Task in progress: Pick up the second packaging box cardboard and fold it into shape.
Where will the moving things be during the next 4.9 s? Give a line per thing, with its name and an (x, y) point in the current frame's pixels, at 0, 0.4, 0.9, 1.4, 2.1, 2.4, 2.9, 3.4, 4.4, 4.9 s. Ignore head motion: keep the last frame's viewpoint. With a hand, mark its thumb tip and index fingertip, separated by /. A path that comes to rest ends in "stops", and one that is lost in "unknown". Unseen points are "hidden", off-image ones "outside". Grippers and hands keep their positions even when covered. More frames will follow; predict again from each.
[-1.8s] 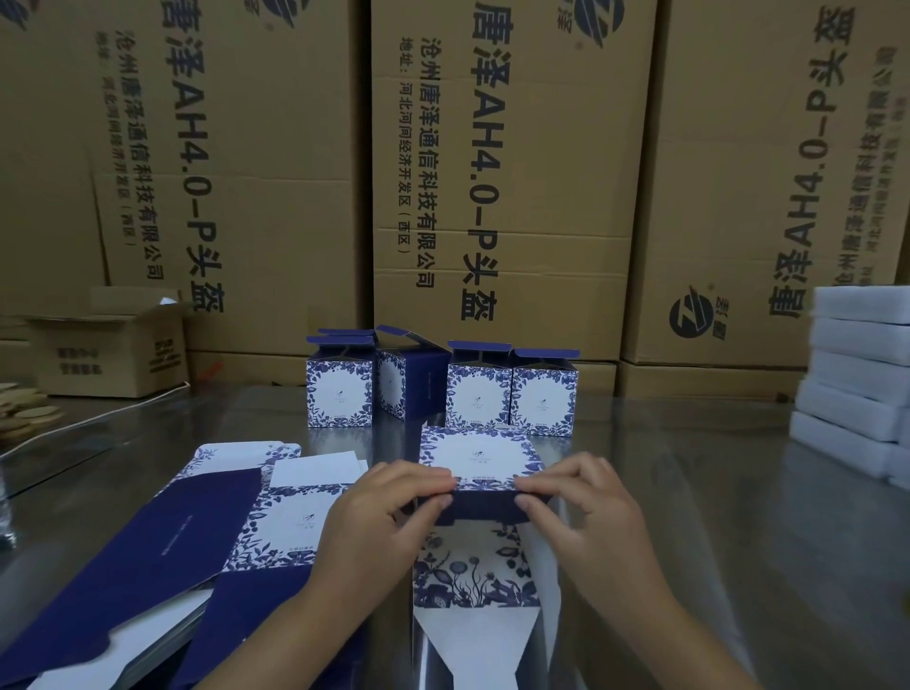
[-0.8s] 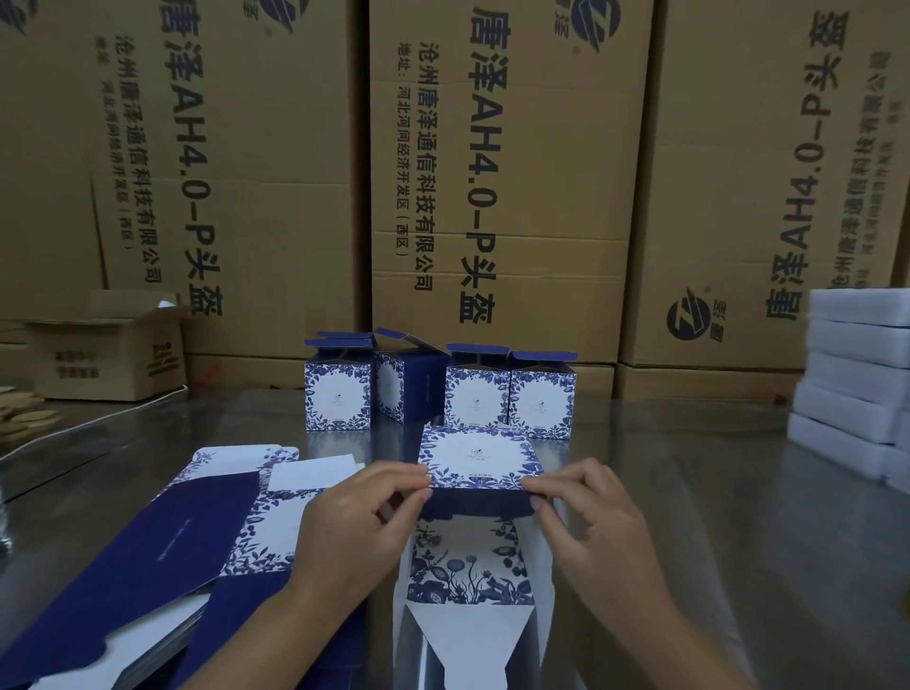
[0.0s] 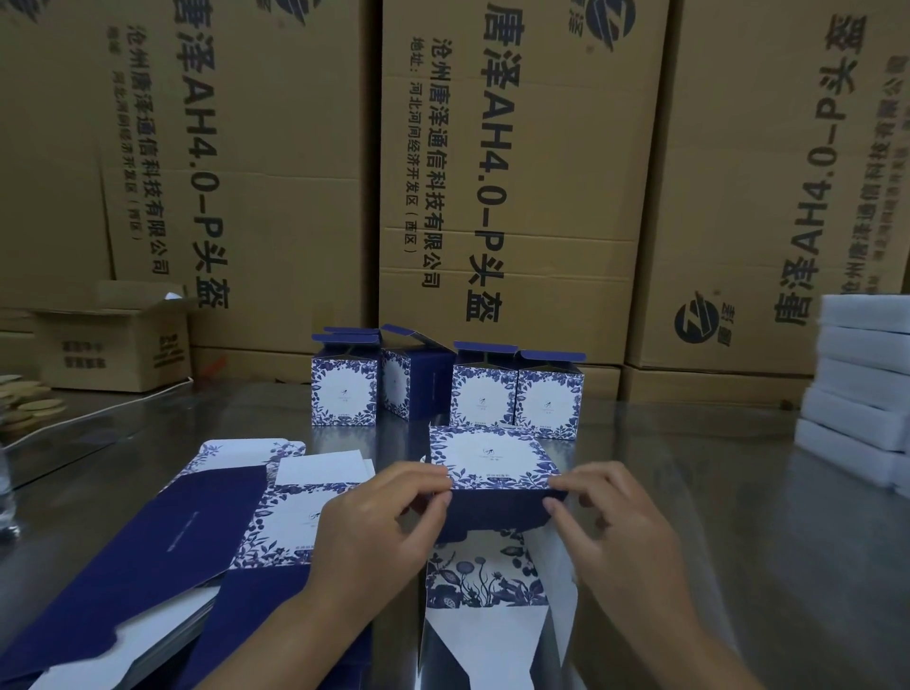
navy and white floral packaging box: (491, 524) (488, 517) (467, 502) (484, 507) (472, 513) (474, 513) (471, 504) stops
left hand: (442, 497)/(451, 488) (429, 492)/(442, 475) (371, 481)/(401, 447) (446, 541)/(439, 486) (433, 477)/(452, 463) (457, 504)/(450, 466) (452, 522)/(444, 497) (467, 533)/(475, 476) (465, 517)/(469, 480) (460, 512)/(465, 486)
right hand: (548, 506)/(549, 489) (550, 487)/(546, 485) (568, 495)/(543, 477) (560, 499)/(536, 455) (525, 540)/(525, 479) (549, 543)/(522, 487) (546, 550)/(508, 517) (513, 524)/(504, 488) (516, 524)/(516, 499) (520, 521)/(519, 508)

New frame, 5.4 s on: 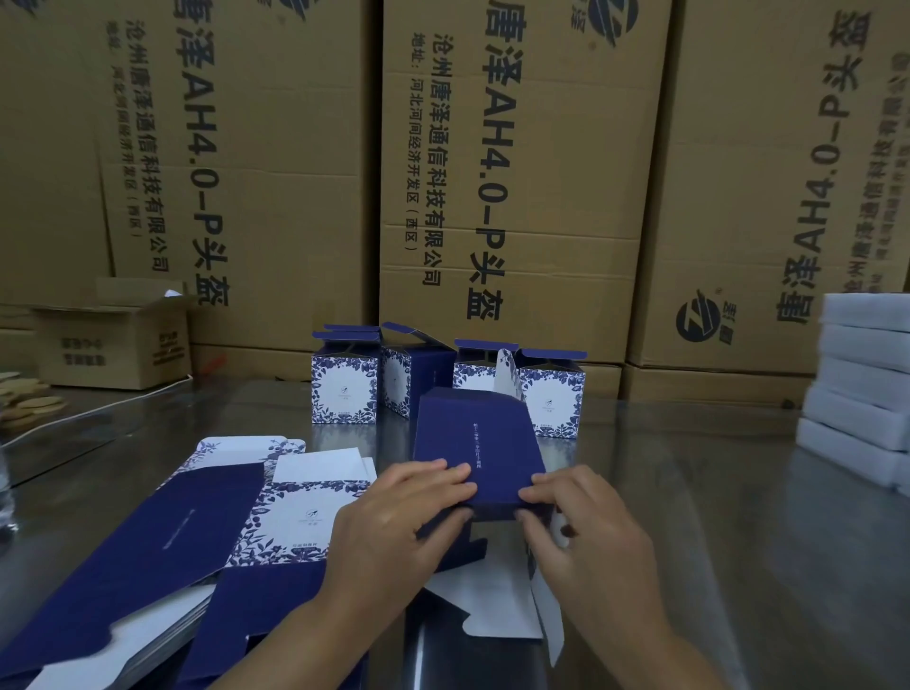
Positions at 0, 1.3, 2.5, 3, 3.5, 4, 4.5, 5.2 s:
navy and white floral packaging box: (479, 501) (493, 496) (495, 484) (488, 486) (489, 527) (484, 532) stops
left hand: (469, 512)/(474, 485) (467, 513)/(470, 481) (441, 510)/(451, 482) (458, 501)/(460, 491) (461, 493)/(457, 480) (479, 503)/(480, 482) (474, 501)/(484, 483) (490, 500)/(493, 483)
right hand: (519, 521)/(521, 500) (513, 507)/(511, 486) (523, 518)/(541, 449) (505, 530)/(518, 471) (518, 505)/(524, 467) (514, 502)/(510, 488) (513, 504)/(512, 484) (508, 507)/(507, 491)

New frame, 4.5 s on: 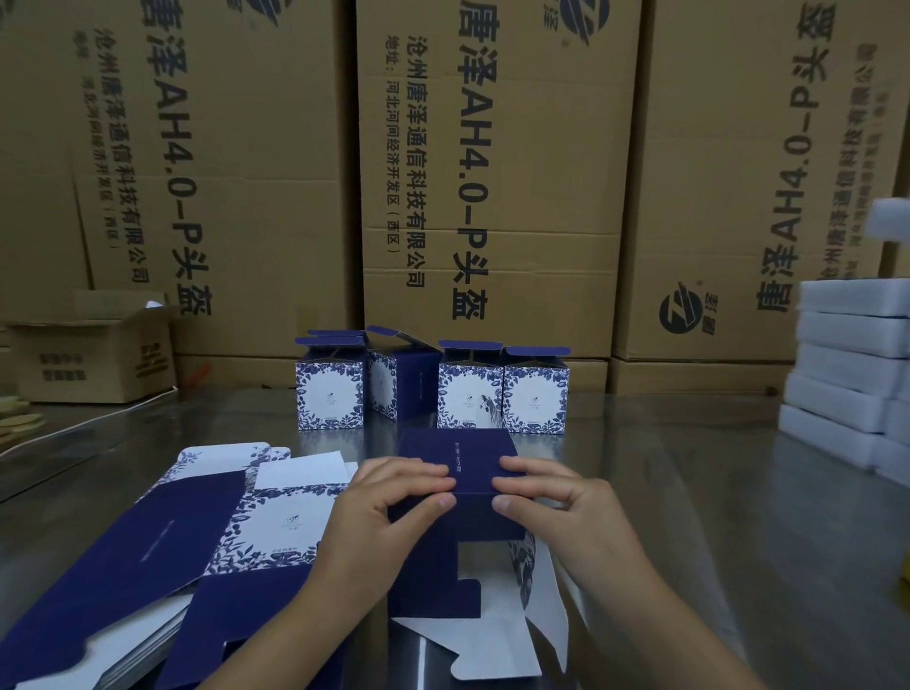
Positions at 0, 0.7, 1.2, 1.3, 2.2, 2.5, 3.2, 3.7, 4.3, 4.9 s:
navy and white floral packaging box: (462, 534) (457, 528) (460, 532) (460, 533) (456, 529) (447, 520) (463, 477) (490, 483) (490, 513) (488, 514)
left hand: (452, 502)/(462, 483) (466, 500)/(470, 483) (469, 494)/(478, 479) (470, 496)/(479, 481) (428, 492)/(441, 468) (412, 497)/(420, 461) (396, 495)/(400, 457) (434, 526)/(409, 438) (417, 509)/(436, 475) (436, 543)/(463, 475)
right hand: (491, 502)/(489, 483) (486, 505)/(483, 490) (471, 503)/(468, 492) (471, 501)/(470, 492) (514, 487)/(499, 469) (535, 480)/(502, 483) (549, 483)/(523, 481) (539, 508)/(539, 426) (523, 515)/(500, 465) (538, 496)/(506, 466)

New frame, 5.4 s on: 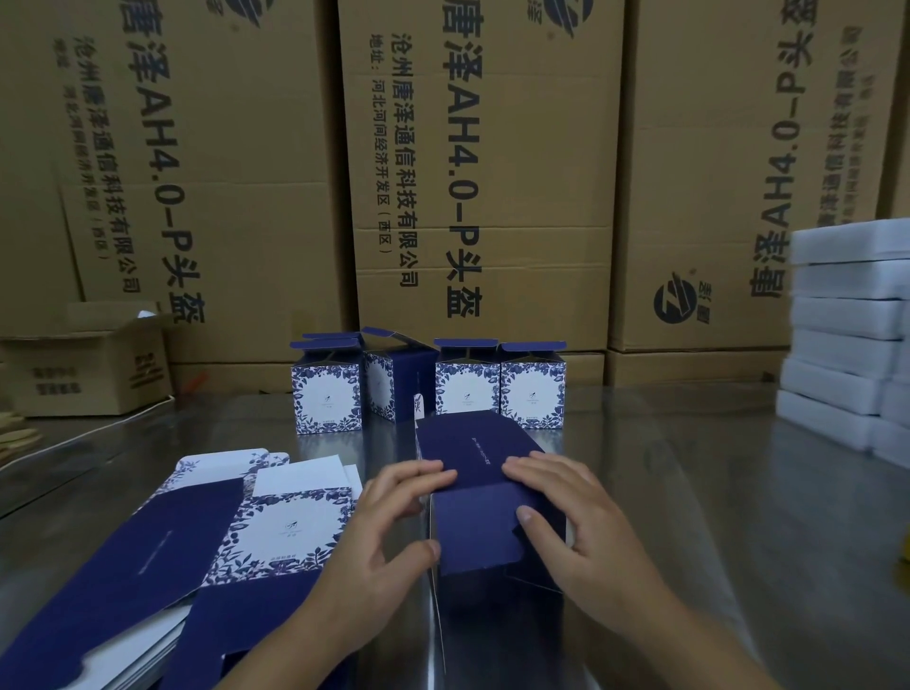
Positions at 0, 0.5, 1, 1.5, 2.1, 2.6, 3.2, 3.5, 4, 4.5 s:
left hand: (436, 542)/(460, 476) (452, 529)/(466, 483) (443, 498)/(467, 487) (441, 507)/(457, 486) (435, 505)/(452, 487) (451, 503)/(467, 479) (463, 502)/(472, 485) (465, 501)/(476, 486) (448, 501)/(455, 487) (449, 501)/(455, 487)
right hand: (520, 507)/(498, 462) (505, 509)/(499, 472) (494, 510)/(491, 484) (489, 505)/(486, 490) (487, 496)/(486, 490) (485, 502)/(480, 483) (474, 497)/(472, 490) (475, 497)/(473, 490) (469, 500)/(469, 483) (483, 497)/(487, 486)

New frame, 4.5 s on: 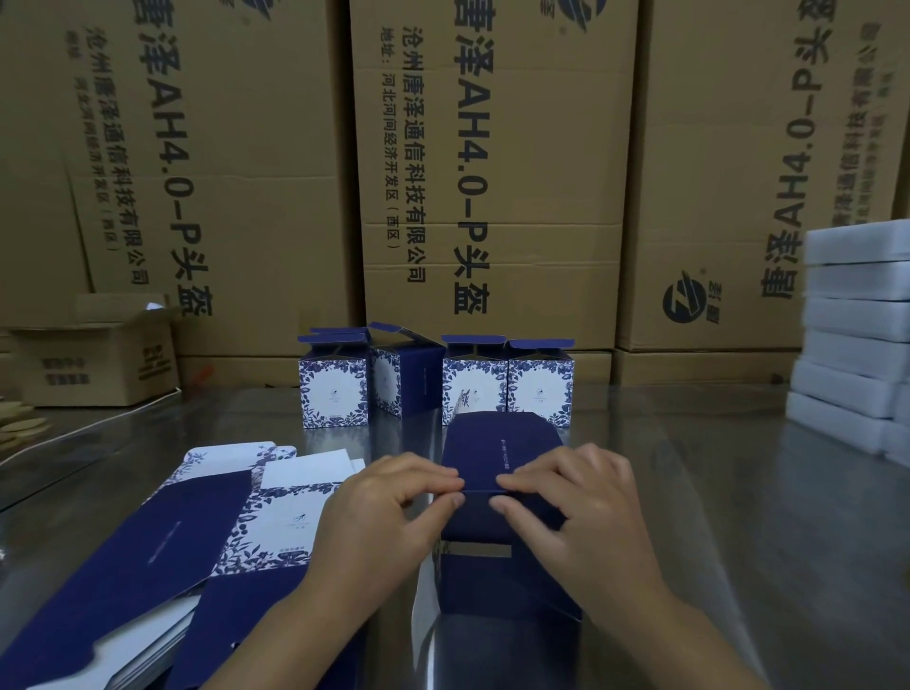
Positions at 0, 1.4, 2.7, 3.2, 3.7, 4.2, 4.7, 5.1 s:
navy and white floral packaging box: (505, 512) (496, 502) (501, 491) (494, 477) (489, 494) stops
left hand: (460, 496)/(466, 482) (437, 489)/(450, 479) (435, 478)/(452, 446) (428, 479)/(448, 454) (413, 489)/(444, 449) (427, 498)/(447, 454) (417, 504)/(447, 454) (423, 478)/(448, 451)
right hand: (494, 493)/(498, 482) (524, 490)/(527, 474) (555, 467)/(553, 470) (579, 464)/(569, 481) (558, 488)/(560, 504) (540, 498)/(573, 533) (549, 491)/(569, 533) (561, 478)/(546, 452)

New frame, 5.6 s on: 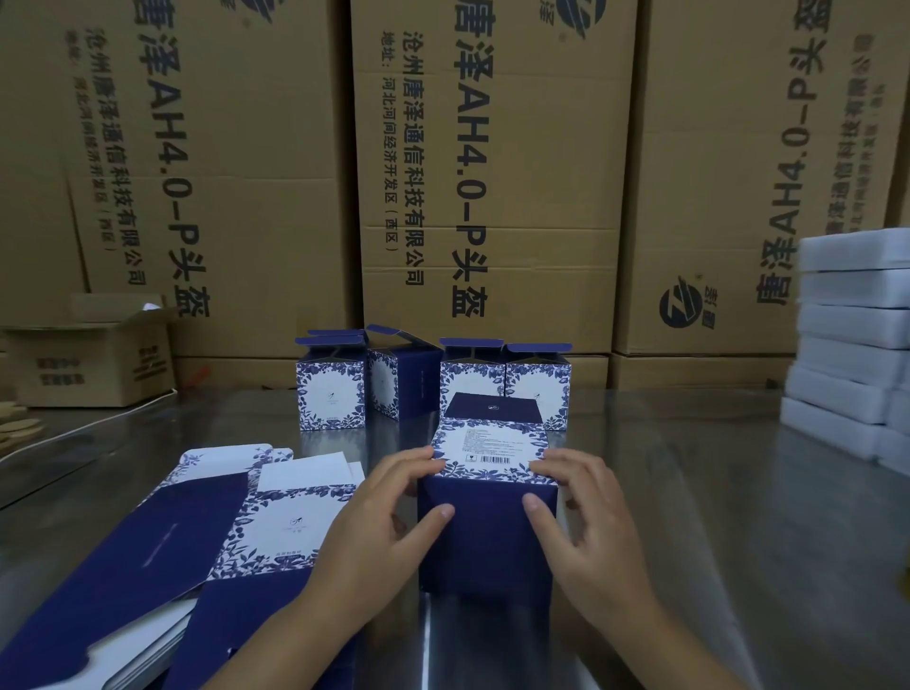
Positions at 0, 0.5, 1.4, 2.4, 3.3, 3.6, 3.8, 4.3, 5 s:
navy and white floral packaging box: (486, 498) (469, 482) (480, 508) stops
left hand: (448, 510)/(452, 470) (468, 518)/(462, 493) (465, 506)/(475, 478) (472, 501)/(481, 491) (471, 500)/(478, 478) (471, 503)/(478, 472) (469, 501)/(487, 470) (469, 505)/(484, 485) (468, 517)/(470, 485)
right hand: (531, 495)/(526, 467) (499, 514)/(498, 477) (488, 509)/(492, 480) (484, 500)/(477, 492) (483, 496)/(469, 481) (482, 495)/(472, 483) (479, 497)/(478, 486) (491, 491)/(491, 498) (502, 492)/(502, 507)

